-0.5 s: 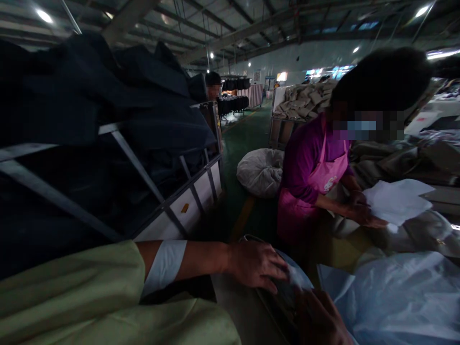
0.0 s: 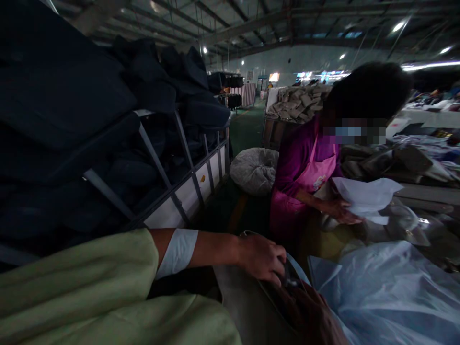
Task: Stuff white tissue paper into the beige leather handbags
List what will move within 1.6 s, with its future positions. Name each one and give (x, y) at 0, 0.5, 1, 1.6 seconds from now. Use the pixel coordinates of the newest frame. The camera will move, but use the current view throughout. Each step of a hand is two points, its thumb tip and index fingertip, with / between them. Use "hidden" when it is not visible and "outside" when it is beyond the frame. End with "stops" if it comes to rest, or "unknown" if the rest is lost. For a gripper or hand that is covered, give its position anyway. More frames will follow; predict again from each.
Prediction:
left hand: (279, 287)/(282, 281) (291, 317)/(290, 300) (264, 272)/(263, 263) (261, 270)/(255, 252)
right hand: (287, 300)/(275, 290) (301, 286)/(294, 276) (286, 291)/(276, 293) (284, 295)/(282, 302)

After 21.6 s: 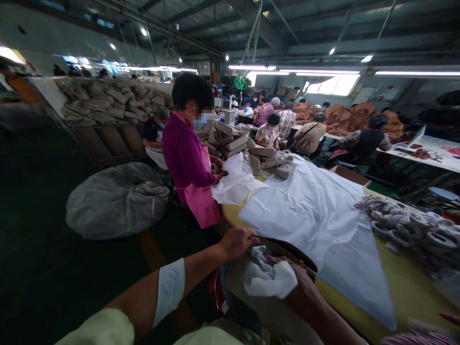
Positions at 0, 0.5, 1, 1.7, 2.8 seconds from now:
beige leather handbag: (270, 302) (265, 300) (267, 299) (274, 303) (270, 290)
white tissue paper: (268, 276) (270, 259) (272, 243) hidden hidden
left hand: (258, 241)/(257, 242) (271, 259)/(276, 240) (271, 270)/(276, 259) (265, 260)/(260, 258) (243, 244)/(259, 240)
right hand: (271, 271)/(259, 262) (270, 262)/(266, 264) (275, 267)/(268, 267) (289, 273)/(286, 278) (291, 268)/(285, 259)

